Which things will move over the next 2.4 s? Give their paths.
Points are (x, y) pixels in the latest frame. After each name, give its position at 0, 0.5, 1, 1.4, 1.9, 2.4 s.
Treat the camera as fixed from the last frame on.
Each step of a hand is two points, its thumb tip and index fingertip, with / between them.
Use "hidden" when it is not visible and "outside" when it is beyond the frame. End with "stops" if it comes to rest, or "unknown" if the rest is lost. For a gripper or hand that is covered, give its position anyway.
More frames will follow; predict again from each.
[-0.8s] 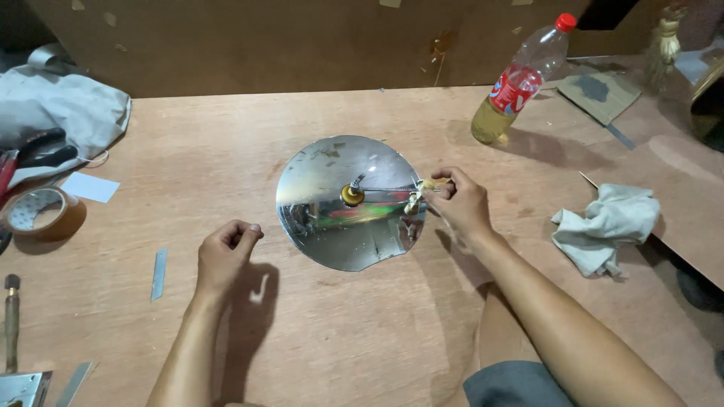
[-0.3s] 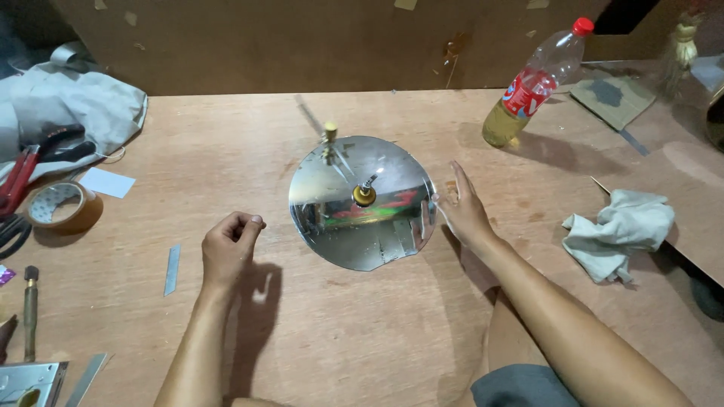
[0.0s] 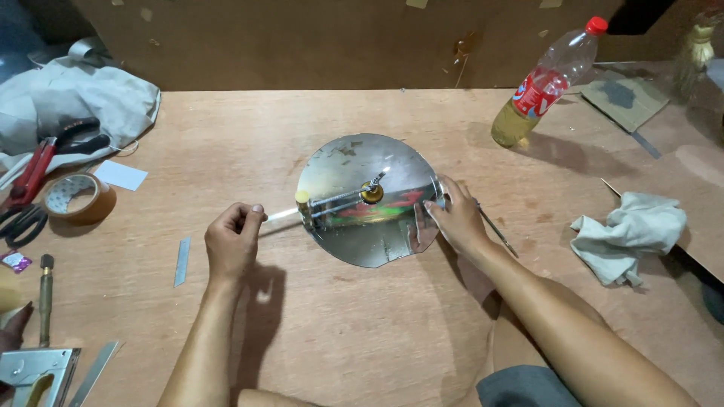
metal compass glass cutter with yellow knob and suction cup: (330, 205) (343, 222) stops
left hand: (258, 211)/(265, 218) (329, 281)/(312, 283) (315, 267)/(321, 269) stops
right hand: (426, 206)/(437, 176) (384, 182)/(386, 186) (372, 168)/(360, 176) (367, 170)/(360, 180) (362, 177)/(363, 181) (372, 212)/(360, 183)

